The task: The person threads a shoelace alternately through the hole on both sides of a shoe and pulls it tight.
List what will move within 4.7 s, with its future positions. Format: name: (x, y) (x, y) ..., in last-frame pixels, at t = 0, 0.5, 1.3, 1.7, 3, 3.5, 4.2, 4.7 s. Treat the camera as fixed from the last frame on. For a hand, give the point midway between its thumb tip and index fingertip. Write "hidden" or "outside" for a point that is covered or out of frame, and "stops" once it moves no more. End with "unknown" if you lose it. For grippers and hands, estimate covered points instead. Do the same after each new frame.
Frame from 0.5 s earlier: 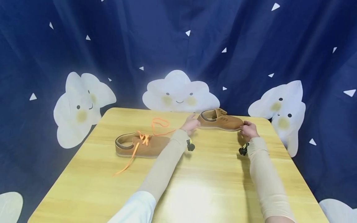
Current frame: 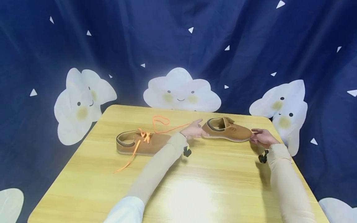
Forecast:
brown leather shoe: (227, 131) (220, 146) (200, 163) (199, 164) (200, 165) (199, 165) (200, 161) (200, 161)
orange shoelace: (162, 124) (162, 124) (162, 124) (162, 124) (163, 125) (166, 130) (181, 137) (192, 134)
left hand: (205, 128) (200, 148) (176, 163) (174, 163) (174, 163) (173, 163) (172, 149) (186, 140)
right hand: (251, 134) (242, 151) (226, 171) (227, 170) (176, 135) (185, 137) (192, 136) (197, 135)

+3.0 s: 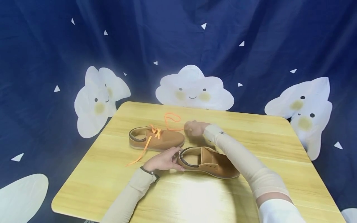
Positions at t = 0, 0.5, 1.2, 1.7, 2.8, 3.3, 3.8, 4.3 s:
orange shoelace: (173, 123) (176, 127) (190, 135) (201, 132) (206, 147) (202, 144) (210, 146) (208, 158)
left hand: (183, 160) (183, 160) (181, 146) (196, 137) (192, 144) (191, 146) (184, 141) (197, 153)
right hand: (187, 133) (195, 135) (202, 134) (207, 133) (213, 144) (208, 151) (233, 159) (201, 154)

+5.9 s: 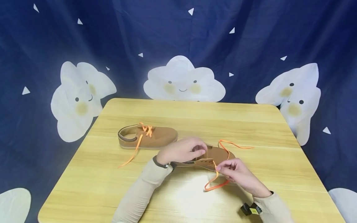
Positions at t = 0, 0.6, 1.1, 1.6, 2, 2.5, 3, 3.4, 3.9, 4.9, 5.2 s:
orange shoelace: (218, 186) (217, 187) (216, 186) (216, 186) (216, 184) (215, 176) (215, 176) (213, 175) (213, 173) (212, 168) (211, 167)
left hand: (205, 153) (209, 159) (209, 165) (212, 161) (211, 149) (208, 136) (211, 138) (206, 148) (204, 147) (208, 147) (210, 145)
right hand: (216, 172) (210, 170) (209, 167) (212, 162) (212, 163) (213, 161) (213, 142) (216, 145) (212, 151) stops

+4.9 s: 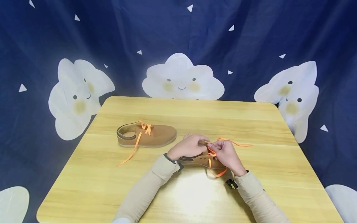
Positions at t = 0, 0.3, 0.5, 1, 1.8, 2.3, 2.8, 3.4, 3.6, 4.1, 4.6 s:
orange shoelace: (211, 166) (210, 165) (210, 162) (209, 158) (209, 150) (209, 146) (209, 141) (209, 149) (208, 150) (209, 146) (209, 155)
left hand: (207, 145) (209, 143) (209, 139) (209, 143) (202, 152) (202, 152) (215, 158) (220, 185) (222, 189) (215, 174) (215, 185)
right hand: (208, 149) (209, 147) (211, 144) (208, 136) (215, 109) (230, 91) (223, 103) (221, 104) (221, 100) (224, 104) (215, 124)

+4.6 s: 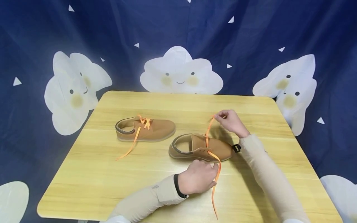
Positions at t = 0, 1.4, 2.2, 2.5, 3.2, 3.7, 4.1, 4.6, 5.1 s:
orange shoelace: (208, 149) (209, 153) (208, 143) (207, 146) (208, 143) (210, 140) (213, 139) (215, 138) (212, 141)
left hand: (214, 178) (209, 171) (208, 158) (193, 142) (192, 143) (192, 143) (192, 143) (195, 139) (199, 141)
right hand: (214, 118) (208, 149) (214, 128) (210, 116) (217, 86) (237, 93) (246, 104) (243, 125) (229, 146)

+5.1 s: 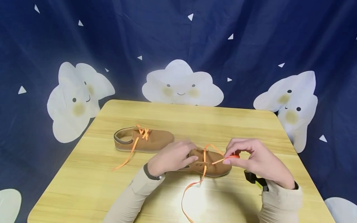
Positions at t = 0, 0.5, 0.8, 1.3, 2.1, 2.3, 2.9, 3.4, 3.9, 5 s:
orange shoelace: (205, 158) (204, 161) (203, 173) (202, 177) (203, 177) (203, 177) (203, 177) (204, 167) (204, 166) (202, 161)
left hand: (196, 155) (195, 166) (197, 165) (196, 171) (197, 173) (196, 175) (195, 177) (200, 173) (199, 158) (174, 117)
right hand: (225, 162) (212, 171) (211, 170) (205, 168) (206, 169) (205, 169) (204, 174) (222, 162) (216, 167) (216, 165)

